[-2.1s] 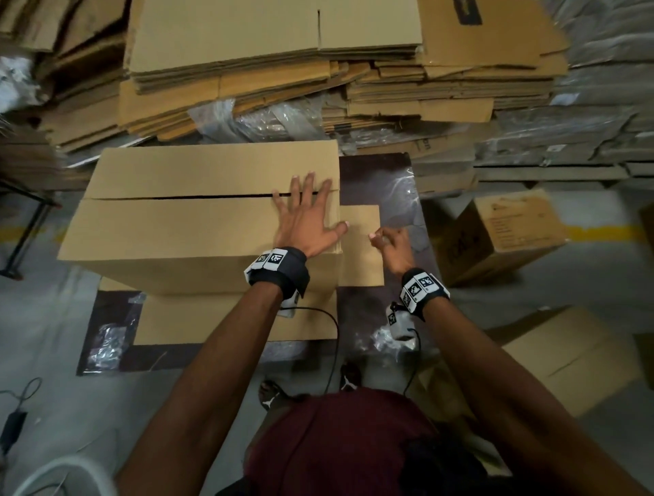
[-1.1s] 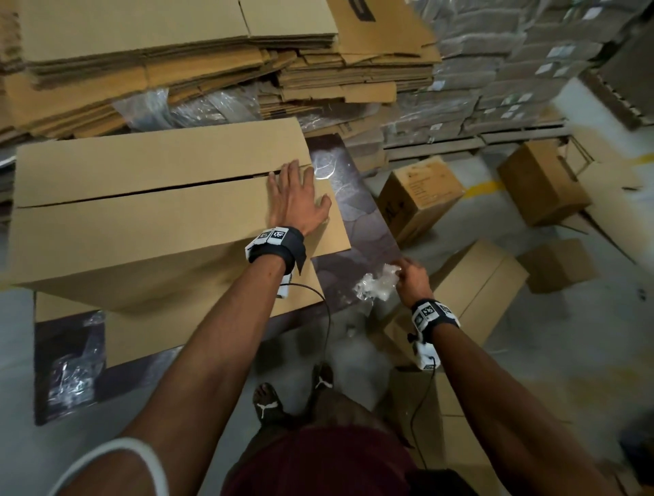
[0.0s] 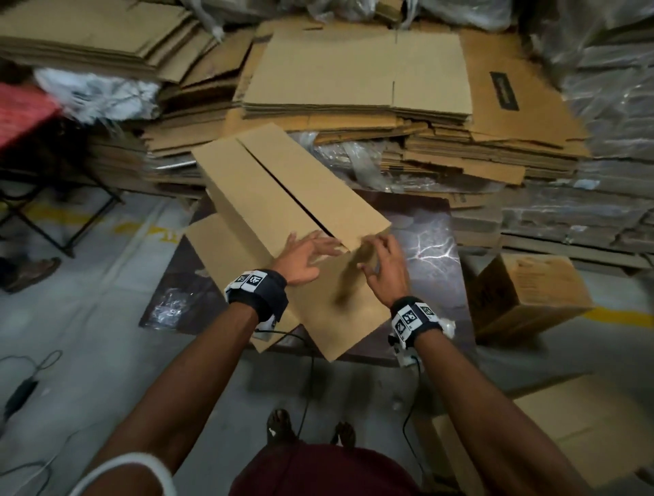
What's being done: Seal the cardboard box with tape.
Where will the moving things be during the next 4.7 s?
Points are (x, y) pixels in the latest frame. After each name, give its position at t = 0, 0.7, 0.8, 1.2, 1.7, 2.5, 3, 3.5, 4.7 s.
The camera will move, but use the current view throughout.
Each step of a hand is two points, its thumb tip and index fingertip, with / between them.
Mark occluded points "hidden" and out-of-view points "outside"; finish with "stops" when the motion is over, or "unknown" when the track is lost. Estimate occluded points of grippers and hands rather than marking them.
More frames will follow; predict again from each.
plain brown cardboard box: (291, 230) (268, 218) (271, 214) (278, 213) (273, 215) (264, 211) (263, 212) (258, 210) (281, 211)
left hand: (309, 273)/(343, 253) (305, 265)/(306, 240) (306, 264)/(306, 240) (306, 263)/(305, 239) (306, 262)/(305, 239) (232, 211)/(236, 218) (231, 274)/(246, 239) (311, 279)/(296, 241) (307, 248)/(290, 239)
right hand: (362, 268)/(364, 243) (352, 229)/(338, 205) (370, 215)/(364, 186) (370, 229)/(386, 208) (348, 227)/(372, 224) (324, 238)/(348, 232) (305, 250)/(342, 236) (344, 234)/(353, 224) (352, 239)/(382, 237)

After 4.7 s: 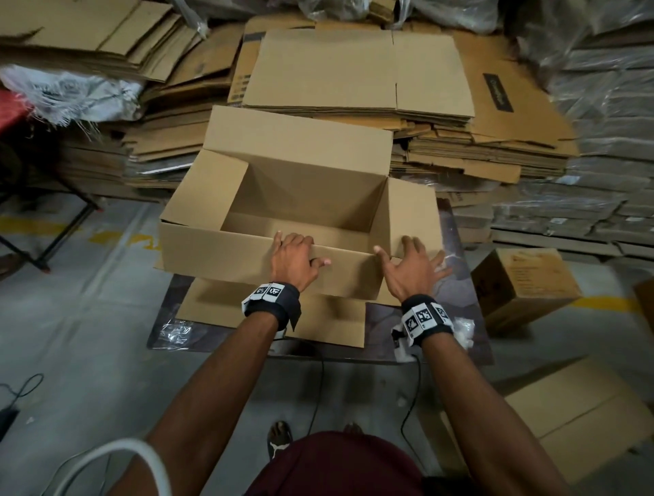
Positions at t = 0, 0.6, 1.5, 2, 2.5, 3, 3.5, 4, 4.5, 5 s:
plain brown cardboard box: (301, 220) (292, 217) (355, 221) (359, 219) (344, 216) (348, 211) (345, 215) (348, 216) stops
left hand: (330, 258)/(309, 249) (322, 254)/(320, 235) (289, 246)/(301, 231) (305, 238)/(302, 237) (242, 231)/(203, 218) (251, 228)/(236, 225) (252, 224)/(231, 214) (295, 268)/(300, 233) (289, 218)/(274, 176) (276, 236)/(225, 226)
right hand: (378, 248)/(405, 243) (377, 243)/(396, 235) (332, 243)/(329, 237) (333, 243)/(329, 235) (336, 245)/(329, 234) (331, 243)/(329, 229) (309, 271)/(328, 217) (352, 270)/(341, 215) (378, 215)/(390, 188) (389, 233)/(432, 225)

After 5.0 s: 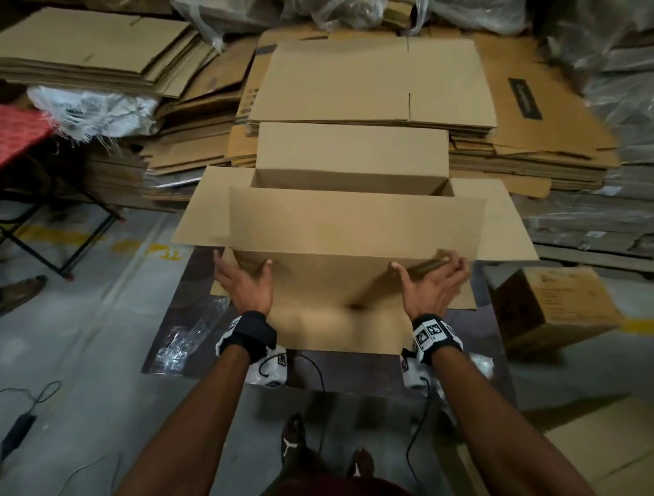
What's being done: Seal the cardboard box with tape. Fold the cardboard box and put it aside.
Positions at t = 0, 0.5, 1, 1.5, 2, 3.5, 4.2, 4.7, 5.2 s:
plain brown cardboard box: (353, 240) (342, 231) (330, 231) (345, 230) (329, 249) (278, 258) (299, 226) (346, 174) (390, 55)
left hand: (271, 262)/(218, 251) (283, 261)/(247, 255) (260, 217)/(210, 191) (278, 200)/(246, 167) (328, 244)/(321, 219) (286, 332)/(281, 334) (253, 264)/(253, 179) (229, 195)/(245, 129) (258, 35)/(264, 4)
right hand: (395, 261)/(444, 252) (410, 270)/(472, 265) (399, 227)/(456, 192) (419, 213)/(447, 177) (396, 232)/(415, 212) (335, 351)/(335, 315) (361, 220)/(355, 193) (425, 141)/(425, 125) outside

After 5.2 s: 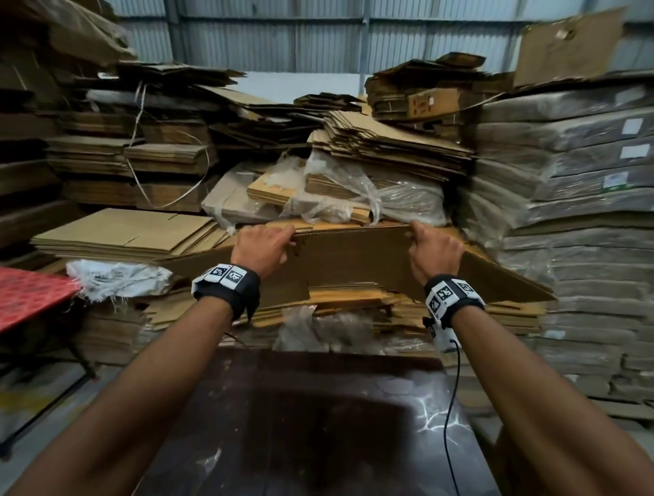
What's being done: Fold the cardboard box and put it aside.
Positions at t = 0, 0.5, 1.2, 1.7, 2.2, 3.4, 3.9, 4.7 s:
plain brown cardboard box: (353, 258) (342, 191) (342, 239) (344, 248) (338, 259) stops
left hand: (281, 249)/(285, 236) (291, 195)/(294, 190) (304, 268)/(312, 263) (308, 285)/(314, 277) (325, 297)/(326, 285) outside outside outside
right hand: (419, 234)/(414, 229) (396, 188)/(390, 178) (384, 272)/(370, 262) (381, 285)/(370, 273) (373, 297)/(368, 285) outside outside outside

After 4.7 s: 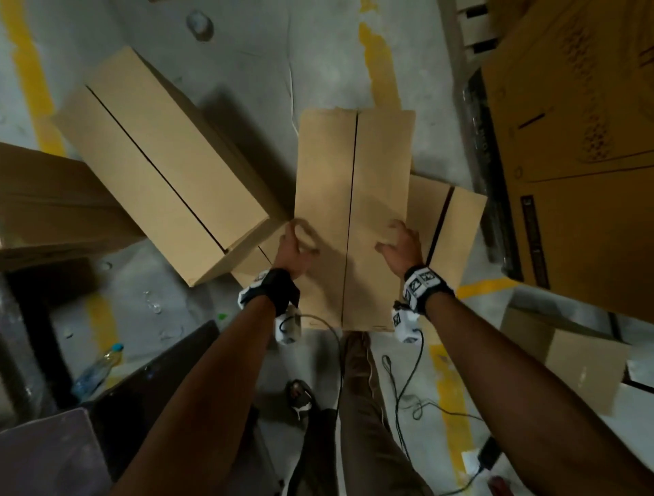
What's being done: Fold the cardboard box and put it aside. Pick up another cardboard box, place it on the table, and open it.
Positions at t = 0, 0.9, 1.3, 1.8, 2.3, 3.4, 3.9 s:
plain brown cardboard box: (350, 217) (237, 144) hidden hidden outside outside outside
left hand: (319, 255)/(303, 225) (112, 267)/outside unknown
right hand: (375, 246)/(386, 227) (281, 234)/outside unknown

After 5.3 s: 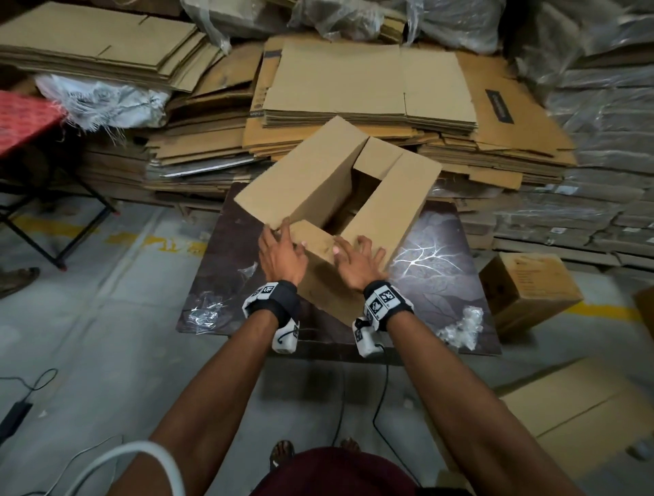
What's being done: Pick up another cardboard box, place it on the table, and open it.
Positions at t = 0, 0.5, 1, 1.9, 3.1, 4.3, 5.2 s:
plain brown cardboard box: (342, 215) (340, 214) (347, 220) (363, 213) (360, 198) (357, 204) (352, 201)
left hand: (300, 246)/(287, 223) (305, 245)/(293, 235) (298, 241)/(291, 231) (290, 251)/(285, 233) (309, 209)/(306, 211) (281, 210)/(265, 201) (369, 233)/(357, 229)
right hand: (335, 251)/(334, 241) (324, 246)/(318, 236) (393, 235)/(390, 237) (333, 266)/(347, 250) (324, 232)/(320, 219) (324, 227)/(322, 216) (385, 217)/(411, 219)

